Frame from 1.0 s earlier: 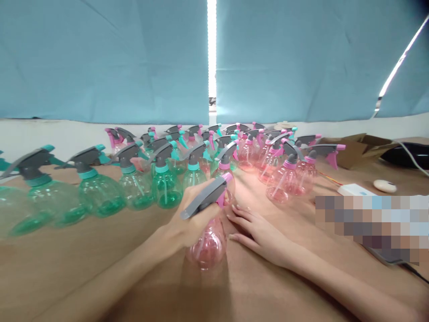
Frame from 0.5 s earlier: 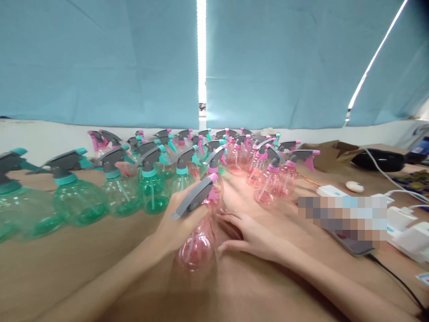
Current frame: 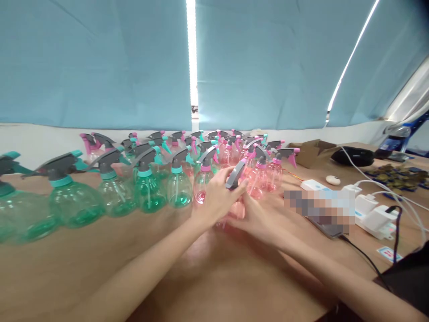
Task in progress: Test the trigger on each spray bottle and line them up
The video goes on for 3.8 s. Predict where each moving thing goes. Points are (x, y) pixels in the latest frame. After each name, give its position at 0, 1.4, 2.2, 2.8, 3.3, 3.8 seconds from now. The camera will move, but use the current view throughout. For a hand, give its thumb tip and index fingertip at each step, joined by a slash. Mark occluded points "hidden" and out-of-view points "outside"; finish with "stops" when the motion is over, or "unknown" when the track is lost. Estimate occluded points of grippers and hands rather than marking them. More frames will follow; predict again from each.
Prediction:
pink spray bottle with grey trigger head: (233, 197) (234, 182) stops
pink spray bottle with grey trigger head: (257, 178) (257, 178) (251, 219) (175, 236) (173, 231) (171, 231)
left hand: (244, 181)/(239, 176) (213, 232)/(220, 227) (220, 223)/(217, 211) (186, 202)/(191, 192) (180, 209)/(190, 199) (181, 209)/(188, 206)
right hand: (223, 217)/(227, 192) (256, 170)/(266, 167) (243, 229)/(243, 209) (162, 278)/(180, 212) (201, 244)/(196, 223) (202, 243)/(196, 224)

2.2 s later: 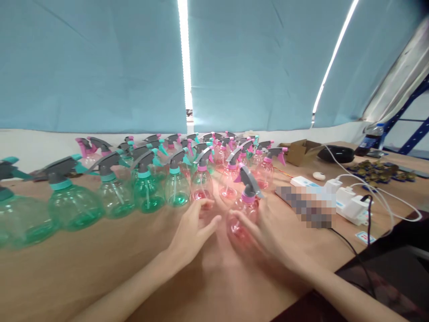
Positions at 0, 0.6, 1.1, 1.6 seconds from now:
pink spray bottle with grey trigger head: (245, 211) (178, 229) (175, 223) (174, 224)
left hand: (218, 217)/(214, 207) (186, 199)/(190, 189) (181, 205)/(190, 196) (181, 206)/(188, 202)
right hand: (238, 222)/(238, 204) (166, 269)/(180, 209) (200, 239)/(195, 221) (201, 238)/(194, 222)

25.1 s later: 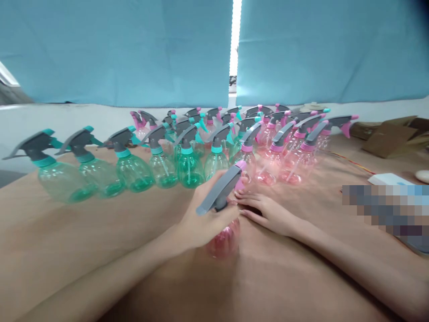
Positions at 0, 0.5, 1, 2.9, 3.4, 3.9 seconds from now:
left hand: (231, 207)/(234, 196) (231, 207)/(231, 199) (231, 205)/(231, 199) (228, 203)/(229, 195) (226, 203)/(223, 200) unknown

